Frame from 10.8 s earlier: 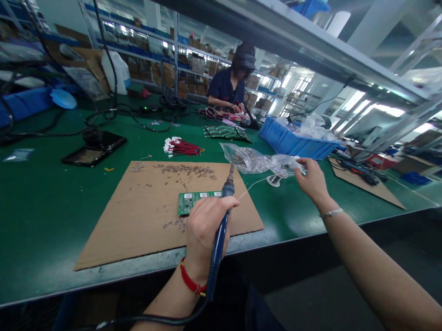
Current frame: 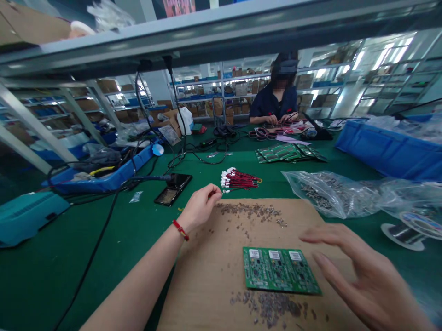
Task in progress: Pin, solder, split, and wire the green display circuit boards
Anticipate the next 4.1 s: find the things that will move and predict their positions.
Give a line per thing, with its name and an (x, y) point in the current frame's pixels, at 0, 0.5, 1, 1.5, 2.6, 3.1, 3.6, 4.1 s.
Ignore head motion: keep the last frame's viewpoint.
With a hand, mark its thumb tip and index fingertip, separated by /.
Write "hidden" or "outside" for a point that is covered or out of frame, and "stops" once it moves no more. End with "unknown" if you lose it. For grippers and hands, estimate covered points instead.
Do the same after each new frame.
green three-display circuit board panel: (280, 270) (280, 270) (280, 270) (280, 270) (280, 270) (277, 270) (294, 260) (287, 259)
left hand: (221, 194)/(220, 196) (242, 215)/(242, 221) (241, 217)/(241, 232) (240, 217)/(239, 234) (228, 204)/(228, 207) (228, 209)/(226, 210) (242, 221)/(246, 217) (245, 229)/(252, 228)

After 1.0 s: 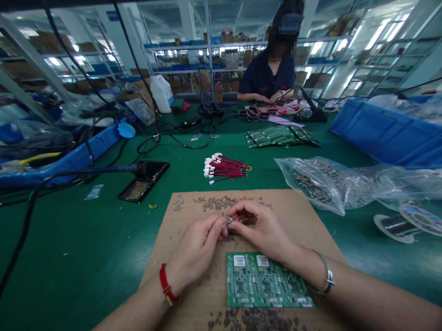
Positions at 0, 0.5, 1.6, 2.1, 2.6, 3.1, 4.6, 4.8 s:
green three-display circuit board panel: (267, 280) (267, 280) (267, 280) (267, 281) (291, 283) (282, 277) (277, 246) (273, 249)
left hand: (225, 219)/(226, 236) (224, 218)/(222, 238) (209, 204)/(209, 206) (207, 212)/(205, 214) (225, 233)/(230, 227) (230, 239)/(238, 238) (228, 233)/(241, 223) (228, 233)/(238, 228)
right hand: (229, 226)/(228, 218) (228, 227)/(227, 224) (228, 229)/(223, 225) (263, 317)/(242, 252) (306, 279)/(252, 233) (290, 267)/(249, 254) (289, 227)/(254, 235) (287, 231)/(253, 237)

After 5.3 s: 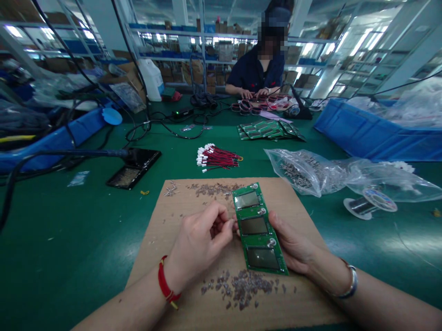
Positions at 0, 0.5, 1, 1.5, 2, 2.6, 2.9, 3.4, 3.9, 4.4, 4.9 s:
green three-display circuit board panel: (257, 229) (256, 229) (255, 231) (252, 236) (255, 227) (255, 225) (255, 225) (257, 222) (253, 221) (253, 222) (251, 226)
left hand: (229, 221)/(229, 225) (233, 225)/(240, 224) (233, 226)/(239, 225) (234, 225)/(240, 226) (194, 184)/(193, 188) (179, 180)/(175, 177) (177, 179)/(172, 178) (192, 195)/(195, 195) (230, 232)/(237, 231) (233, 233)/(238, 234) (234, 233)/(240, 237)
right hand: (270, 213)/(245, 217) (268, 215)/(243, 214) (266, 218)/(241, 215) (263, 234)/(235, 216) (268, 214)/(244, 213) (268, 214)/(248, 217) (269, 214)/(246, 214) (274, 211)/(246, 209) (270, 216)/(244, 203) (269, 218)/(245, 204) (267, 230)/(241, 210)

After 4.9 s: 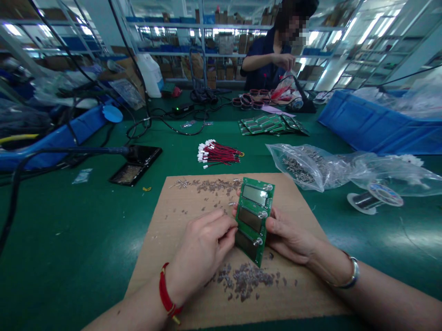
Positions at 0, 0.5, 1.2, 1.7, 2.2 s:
green three-display circuit board panel: (252, 221) (256, 219) (239, 235) (244, 233) (244, 233)
left hand: (235, 228)/(241, 232) (224, 211)/(225, 211) (198, 191)/(202, 195) (197, 189)/(198, 192) (205, 293)/(213, 273)
right hand: (268, 225)/(242, 205) (273, 236)/(244, 202) (242, 240)/(223, 244) outside outside

